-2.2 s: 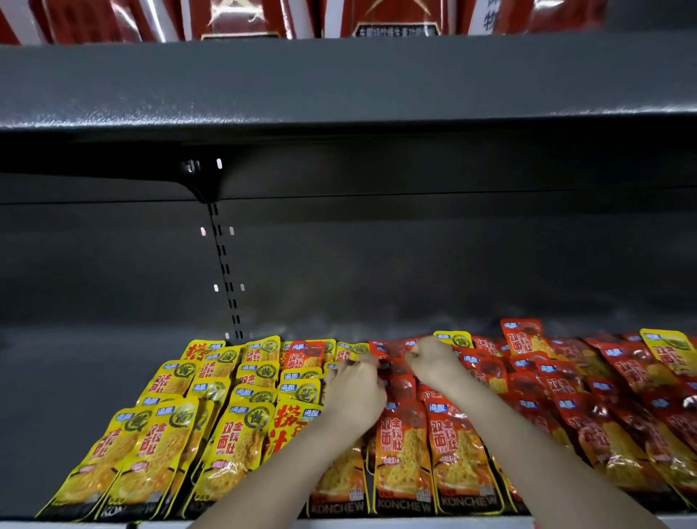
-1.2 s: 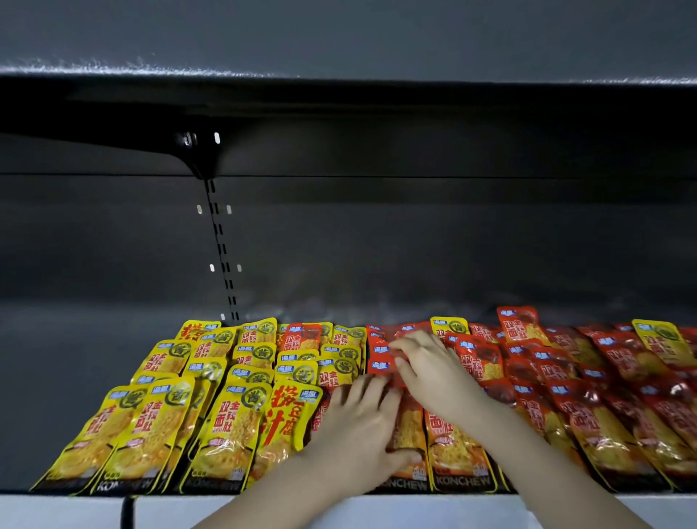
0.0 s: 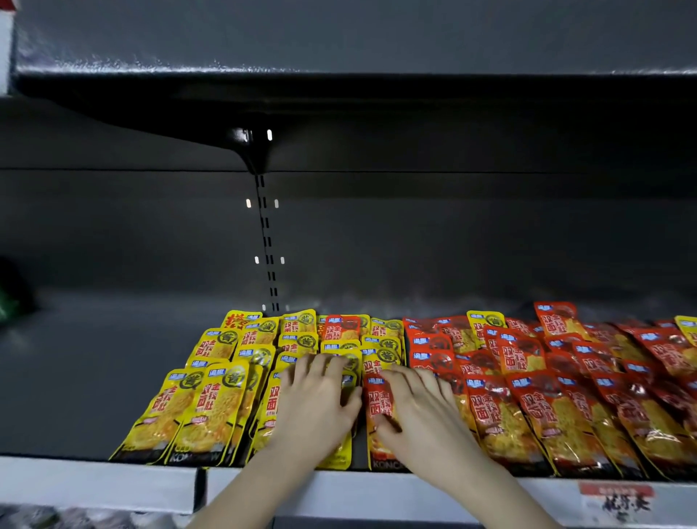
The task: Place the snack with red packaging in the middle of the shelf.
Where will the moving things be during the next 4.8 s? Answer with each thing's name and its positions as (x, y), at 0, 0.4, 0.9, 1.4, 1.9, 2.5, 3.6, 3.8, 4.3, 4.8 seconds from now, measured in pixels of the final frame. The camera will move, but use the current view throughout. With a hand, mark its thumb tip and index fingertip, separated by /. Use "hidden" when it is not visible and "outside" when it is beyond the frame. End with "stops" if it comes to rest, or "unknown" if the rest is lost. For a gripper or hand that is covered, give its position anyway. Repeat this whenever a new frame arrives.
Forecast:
red KONCHEW snack packet: (384, 420) (384, 421) (395, 410) (453, 365) (646, 361) outside outside outside outside outside
left hand: (360, 383)/(348, 352) (366, 389)/(355, 367) (373, 385)/(375, 378) (403, 346)/(403, 354) (519, 351)/(529, 350) (508, 351)/(509, 329) (540, 353)/(511, 313) (584, 386)/(544, 323) (649, 418)/(609, 348) outside/(645, 382)
right hand: (371, 408)/(375, 361) (370, 414)/(386, 380) (385, 387)/(408, 333) (436, 357)/(436, 350) (561, 355)/(570, 347) (627, 338)/(626, 314) (630, 366)/(625, 350) (663, 359)/(679, 338) outside outside

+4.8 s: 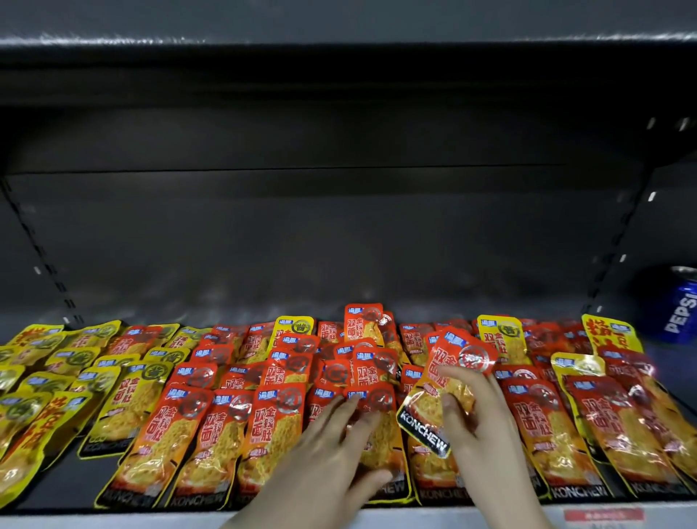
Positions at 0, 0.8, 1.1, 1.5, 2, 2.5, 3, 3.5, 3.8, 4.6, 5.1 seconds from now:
red KONCHEW snack packet: (446, 390) (329, 331) (314, 321) (322, 304) (326, 295) (315, 287) (311, 293) (304, 305) (295, 310) (293, 318) (292, 324)
yellow KONCHEW snack packet: (292, 330) (292, 330) (293, 329) (294, 328) (296, 327) (285, 325) (278, 316) (260, 299) (235, 281) (267, 338) (207, 364)
left hand: (392, 464)/(382, 393) (310, 308)/(311, 305) (305, 311)/(304, 302) (277, 299)/(287, 298) (296, 319)/(286, 310) (278, 307)/(283, 304) (270, 292)/(273, 286) (240, 270)/(242, 267) (195, 266)/(197, 266) (252, 294)/(251, 289) (205, 339)/(206, 332)
right hand: (438, 398)/(427, 372) (327, 326)/(320, 299) (311, 317)/(329, 268) (318, 299)/(329, 283) (328, 293)/(337, 287) (313, 294)/(321, 289) (308, 301)/(308, 295) (299, 312)/(304, 300) (297, 285)/(305, 302) (271, 319)/(290, 334) (218, 343)/(218, 361)

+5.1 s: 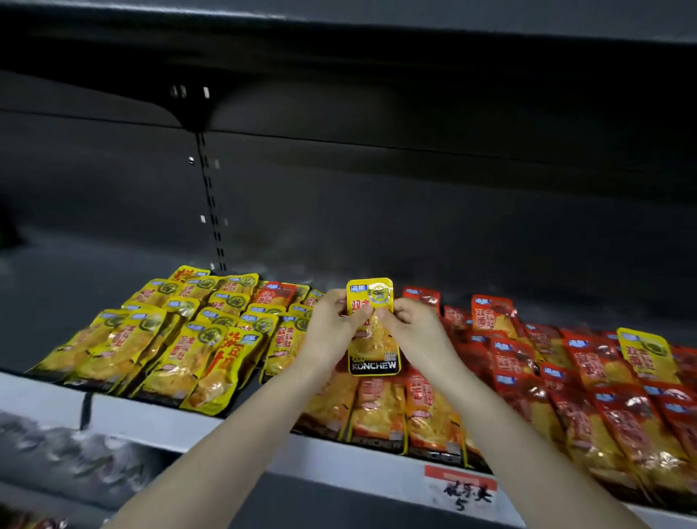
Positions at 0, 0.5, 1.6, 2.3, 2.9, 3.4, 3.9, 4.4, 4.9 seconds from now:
yellow KONCHEW snack packet: (372, 326) (287, 357) (274, 412) (266, 350) (271, 367) stops
red KONCHEW snack packet: (330, 406) (330, 406) hidden (403, 409) (405, 407) (408, 424) (392, 419) (393, 418) (390, 392)
left hand: (370, 304)/(371, 297) (287, 334)/(286, 297) (308, 394)/(322, 333) (329, 417)/(348, 346) (342, 409)/(354, 356) (385, 433)/(397, 382) (390, 415)/(394, 364) (388, 438)/(380, 391) (388, 416)/(404, 359)
right hand: (378, 309)/(381, 325) (291, 334)/(301, 305) (312, 371)/(345, 334) (351, 367)/(369, 329) (387, 344)/(385, 318) (380, 331)/(385, 334) (395, 314)/(385, 316) (392, 308)/(383, 308) (417, 330)/(405, 326)

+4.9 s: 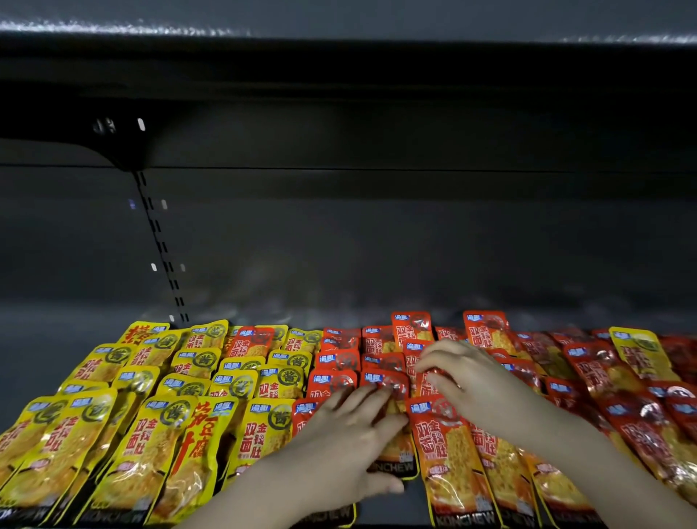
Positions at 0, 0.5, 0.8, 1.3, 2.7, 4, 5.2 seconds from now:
red KONCHEW snack packet: (392, 429) (390, 431) (374, 417) hidden hidden hidden hidden
red KONCHEW snack packet: (450, 464) (453, 460) (416, 445) (386, 454) (326, 464) stops
left hand: (405, 478)/(411, 403) (398, 478)/(401, 386) (396, 472)/(367, 412) (409, 468)/(385, 370) (478, 459)/(440, 434) (499, 492)/(453, 422) (398, 336)/(399, 325)
right hand: (421, 369)/(406, 364) (433, 396)/(421, 389) (408, 376)/(393, 375) (391, 364)/(375, 366) (468, 421)/(462, 376) (449, 372)/(450, 371) (436, 345)/(435, 339)

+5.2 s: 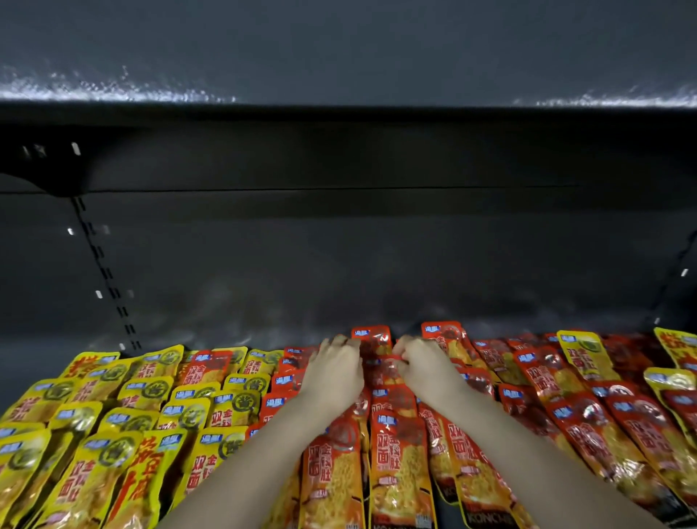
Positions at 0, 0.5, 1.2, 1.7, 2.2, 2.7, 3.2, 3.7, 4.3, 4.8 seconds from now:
red KONCHEW snack packet: (504, 474) (504, 474) (504, 474) (504, 474) hidden hidden hidden (504, 485) (506, 478) (499, 461)
left hand: (356, 352)/(359, 341) (353, 340)/(365, 352) (349, 339)/(368, 333) (365, 322)/(373, 324) (380, 373)/(388, 343) (354, 389)/(357, 371) (360, 385)/(369, 363) unknown
right hand: (394, 358)/(394, 352) (397, 335)/(404, 324) (397, 345)/(391, 331) (397, 348)/(391, 332) (384, 402)/(380, 369) (370, 430)/(364, 397) (366, 417)/(365, 387) (487, 440)/(479, 414) (509, 501)/(470, 413) (495, 464)/(481, 378)

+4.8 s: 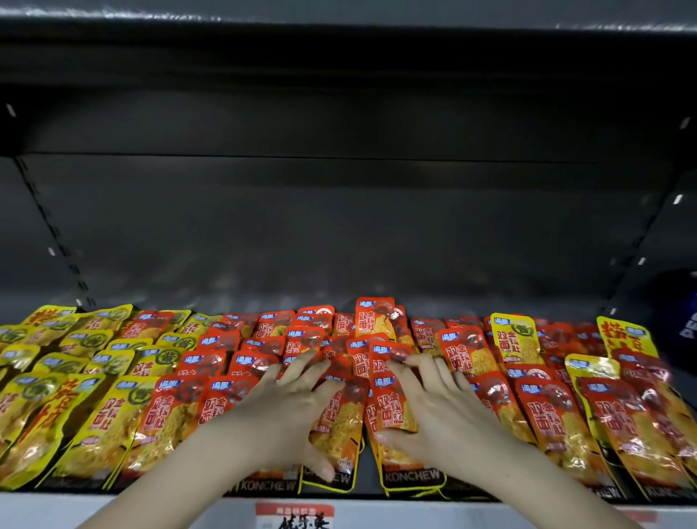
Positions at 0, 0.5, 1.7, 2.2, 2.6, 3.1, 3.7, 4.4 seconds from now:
red KONCHEW snack packet: (400, 431) (423, 405) (409, 430) (402, 430) (401, 425) (403, 410) (402, 425) (399, 427)
left hand: (336, 467)/(347, 372) (413, 482)/(361, 455) (422, 487)/(424, 385) (416, 482)/(426, 401) (407, 472)/(435, 421) (413, 473)/(419, 441) (409, 468)/(410, 472) (375, 348)/(363, 320)
right hand: (371, 428)/(384, 349) (396, 403)/(395, 336) (404, 346)/(403, 334) (396, 340)/(384, 328) (390, 336)/(376, 332) (383, 346)/(380, 351) (395, 427)/(374, 359) (386, 316)/(386, 296)

